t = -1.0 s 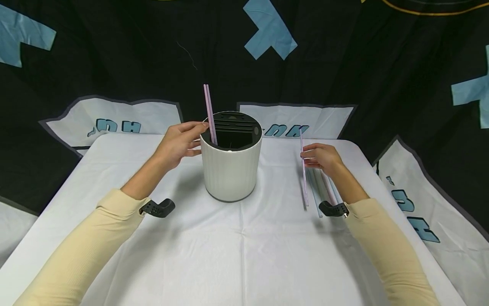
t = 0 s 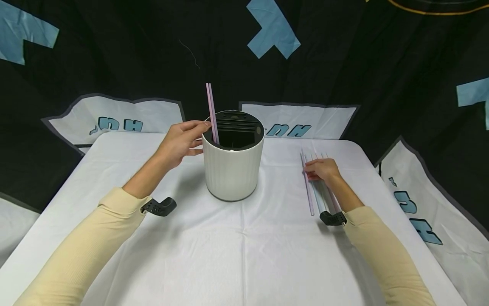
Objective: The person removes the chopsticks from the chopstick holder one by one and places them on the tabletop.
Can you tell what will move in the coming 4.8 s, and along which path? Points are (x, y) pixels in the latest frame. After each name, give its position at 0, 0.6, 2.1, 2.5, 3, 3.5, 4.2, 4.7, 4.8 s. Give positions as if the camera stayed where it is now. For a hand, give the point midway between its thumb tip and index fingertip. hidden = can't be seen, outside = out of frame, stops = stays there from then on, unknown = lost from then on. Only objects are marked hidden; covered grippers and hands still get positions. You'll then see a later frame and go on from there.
light purple chopstick: (215, 116) (215, 116) (215, 114) (226, 112) (249, 101) (284, 96) (303, 156) (301, 177) (301, 179)
right hand: (306, 166) (303, 153) (217, 124) (227, 115) (252, 95) (293, 80) (306, 138) (302, 162) (301, 163)

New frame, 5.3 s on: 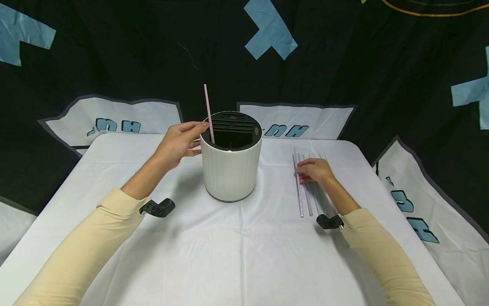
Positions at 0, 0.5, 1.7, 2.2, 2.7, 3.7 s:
pink chopstick: (209, 114) (209, 114) (209, 114) (209, 114) (212, 113) (259, 87)
right hand: (299, 167) (299, 168) (241, 115) (212, 123) (214, 122) (263, 74)

